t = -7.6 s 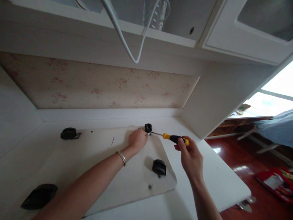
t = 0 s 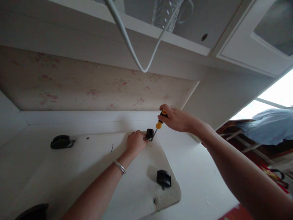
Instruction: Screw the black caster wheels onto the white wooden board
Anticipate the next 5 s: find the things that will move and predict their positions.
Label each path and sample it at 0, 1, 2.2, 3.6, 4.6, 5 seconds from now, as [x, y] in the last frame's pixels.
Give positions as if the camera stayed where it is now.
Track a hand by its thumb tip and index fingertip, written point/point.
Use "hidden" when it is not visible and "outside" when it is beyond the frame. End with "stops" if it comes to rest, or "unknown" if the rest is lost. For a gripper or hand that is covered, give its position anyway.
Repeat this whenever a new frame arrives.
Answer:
right hand: [159, 115]/[162, 112] [157, 113]/[163, 114] [158, 116]/[165, 115] [158, 122]/[162, 118] [158, 120]/[164, 117] [159, 120]/[165, 117]

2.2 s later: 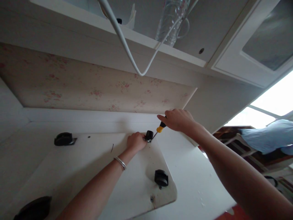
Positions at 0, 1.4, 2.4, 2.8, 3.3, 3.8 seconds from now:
right hand: [158, 118]/[164, 118] [158, 124]/[162, 120] [158, 122]/[164, 119] [159, 122]/[165, 120] [161, 122]/[164, 119] [159, 125]/[167, 122]

